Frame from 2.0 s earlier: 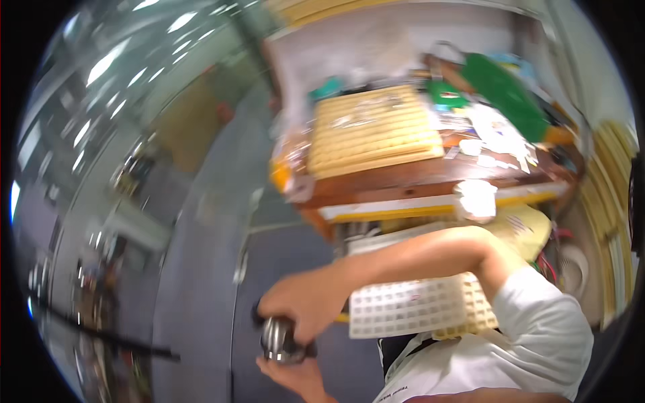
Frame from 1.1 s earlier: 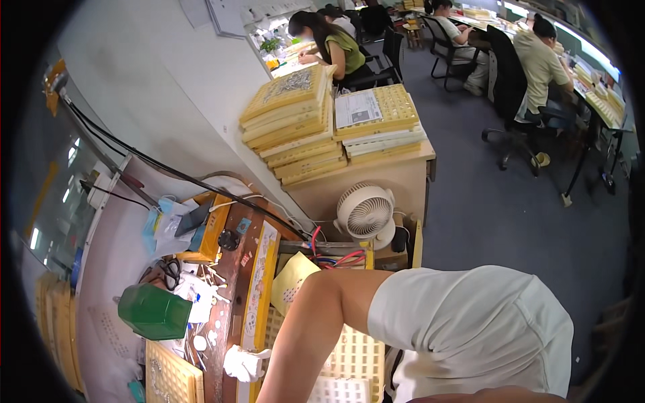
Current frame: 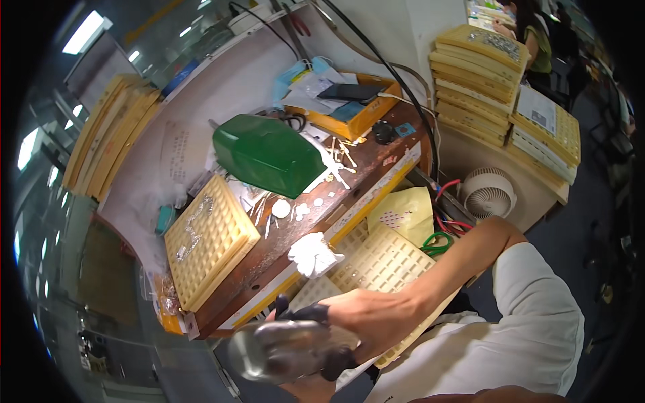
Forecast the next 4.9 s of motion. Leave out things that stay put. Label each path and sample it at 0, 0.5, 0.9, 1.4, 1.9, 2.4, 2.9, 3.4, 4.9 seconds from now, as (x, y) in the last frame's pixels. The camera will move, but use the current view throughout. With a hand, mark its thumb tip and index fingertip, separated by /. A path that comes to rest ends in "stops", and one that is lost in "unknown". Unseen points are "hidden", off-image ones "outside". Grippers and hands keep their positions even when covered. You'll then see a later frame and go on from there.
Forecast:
stainless steel flask: (287, 351) (278, 25) hidden hidden hidden hidden hidden hidden hidden
left hand: (304, 351)/(271, 316) (287, 286)/(267, 276) (288, 285)/(270, 275) (282, 289)/(270, 275) (285, 276)/(279, 269) (304, 265)/(297, 257) (308, 267)/(300, 255) (310, 268)/(303, 259) (308, 261)/(304, 251)
right hand: (344, 360)/(321, 329) (286, 19)/(282, 7) (193, 32)/(213, 16) (196, 39)/(223, 26) unknown

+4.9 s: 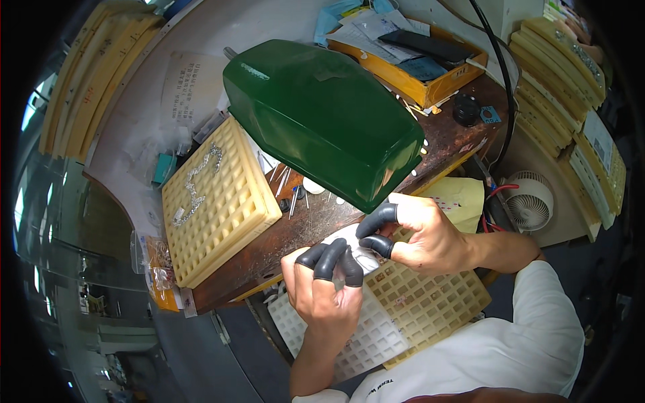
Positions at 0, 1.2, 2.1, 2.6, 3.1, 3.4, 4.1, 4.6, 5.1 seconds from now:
left hand: (342, 255)/(341, 245) (341, 257)/(338, 252) (339, 257)/(338, 251) (338, 257)/(337, 250) (341, 257)/(338, 252) (348, 258)/(341, 258) (346, 263)/(343, 254) (351, 263)/(347, 257) (353, 261)/(347, 256)
right hand: (377, 243)/(367, 230) (382, 246)/(367, 232) (379, 244)/(367, 232) (376, 243)/(368, 232) (377, 248)/(366, 236) (375, 254)/(364, 245) (369, 255)/(362, 251) (368, 253)/(367, 258) (364, 247)/(367, 257)

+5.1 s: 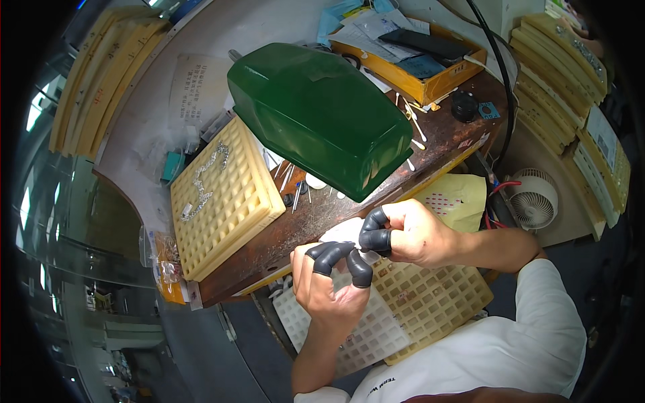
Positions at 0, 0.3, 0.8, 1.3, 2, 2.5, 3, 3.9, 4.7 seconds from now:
green-handled scissors: hidden hidden (479, 236) (479, 236) (479, 236) (479, 236) (479, 236) (496, 235) (393, 254)
tiny metal jewelry piece: (358, 247) (358, 246) (357, 243) (357, 242) (356, 243) hidden hidden (344, 256) hidden
left hand: (354, 255)/(348, 249) (354, 255)/(348, 249) (353, 254)/(348, 244) (354, 253)/(351, 247) (355, 255)/(348, 244) (359, 264)/(346, 255) (322, 269)/(314, 260) (341, 264)/(338, 261) (350, 269)/(345, 265)
right hand: (364, 240)/(367, 250) (364, 241)/(367, 250) (364, 240)/(363, 248) (369, 240)/(365, 246) (371, 240)/(365, 249) (374, 248)/(371, 256) (508, 214)/(507, 208) (510, 241)/(511, 235) (406, 258)/(416, 238)

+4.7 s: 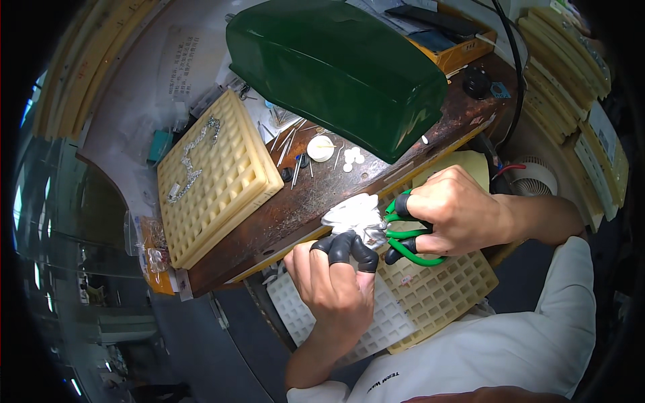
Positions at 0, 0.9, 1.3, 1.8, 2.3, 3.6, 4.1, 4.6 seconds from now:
green-handled scissors: (401, 234) (467, 217) (491, 228) stops
left hand: (355, 250)/(351, 246) (347, 250)/(343, 246) (344, 248)/(339, 254) (340, 248)/(333, 250) (342, 243)/(336, 238) (329, 234)/(327, 235) (291, 245)/(283, 251) (294, 243)/(289, 250)
right hand: (415, 239)/(426, 217) (472, 228)/(483, 217) (501, 238)/(504, 230) (476, 150)/(479, 143) (417, 81)/(410, 79) (422, 77)/(416, 67) (406, 70)/(394, 52) (472, 72)/(457, 61)

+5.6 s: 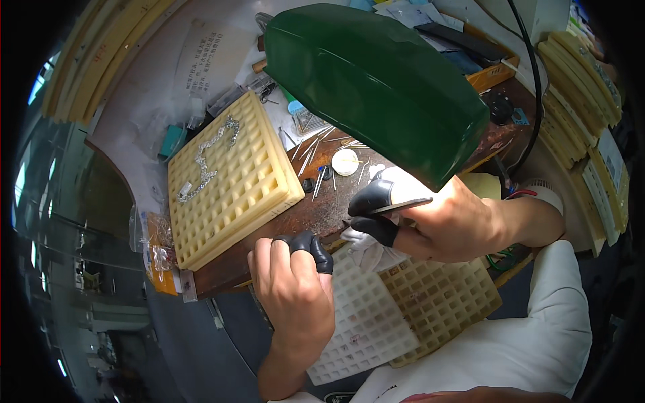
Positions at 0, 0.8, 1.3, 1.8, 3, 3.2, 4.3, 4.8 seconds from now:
green-handled scissors: (500, 259) (500, 259) (500, 259) (500, 259) (494, 247) (500, 245) (410, 266) (410, 266)
metal tweezers: (391, 208) (371, 213) (467, 236) hidden hidden hidden hidden hidden
left hand: (314, 270)/(309, 264) (285, 244)/(280, 236) (296, 264)/(293, 256) (343, 277)/(340, 270) (370, 272)/(370, 272) (370, 271)/(370, 271) (378, 272)/(367, 264) (378, 271)/(370, 264)
right hand: (385, 233)/(390, 219) (361, 241)/(366, 225) (441, 209)/(439, 195) (429, 90)/(432, 89) (499, 258)/(505, 246) (508, 258)/(514, 245) (427, 279)/(443, 262) (426, 279)/(441, 262)

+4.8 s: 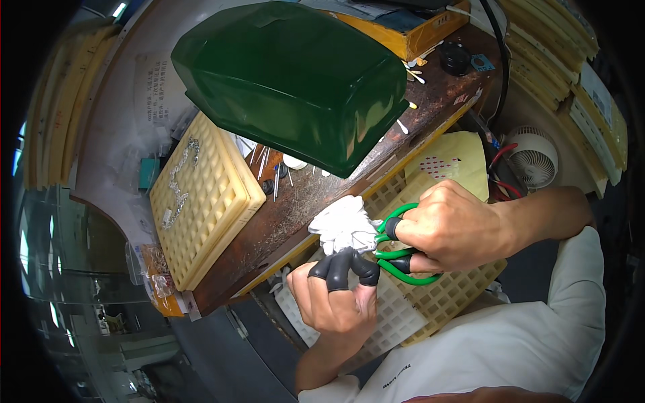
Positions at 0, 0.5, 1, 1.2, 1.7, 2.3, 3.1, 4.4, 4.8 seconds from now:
green-handled scissors: (393, 247) (394, 248) (393, 248) (393, 248) (393, 248) (393, 248) (425, 224) (502, 191) (502, 191)
left hand: (358, 259)/(345, 254) (358, 259)/(345, 254) (357, 259)/(347, 255) (357, 259)/(346, 255) (356, 261)/(344, 255) (355, 262)/(345, 257) (348, 262)/(342, 259) (353, 273)/(347, 261) (356, 272)/(349, 257)
right hand: (412, 258)/(423, 238) (413, 260)/(423, 239) (414, 258)/(424, 240) (413, 257)/(424, 241) (414, 255)/(424, 243) (410, 255)/(422, 244) (443, 236)/(453, 221) (383, 269)/(362, 260) (387, 260)/(375, 258)

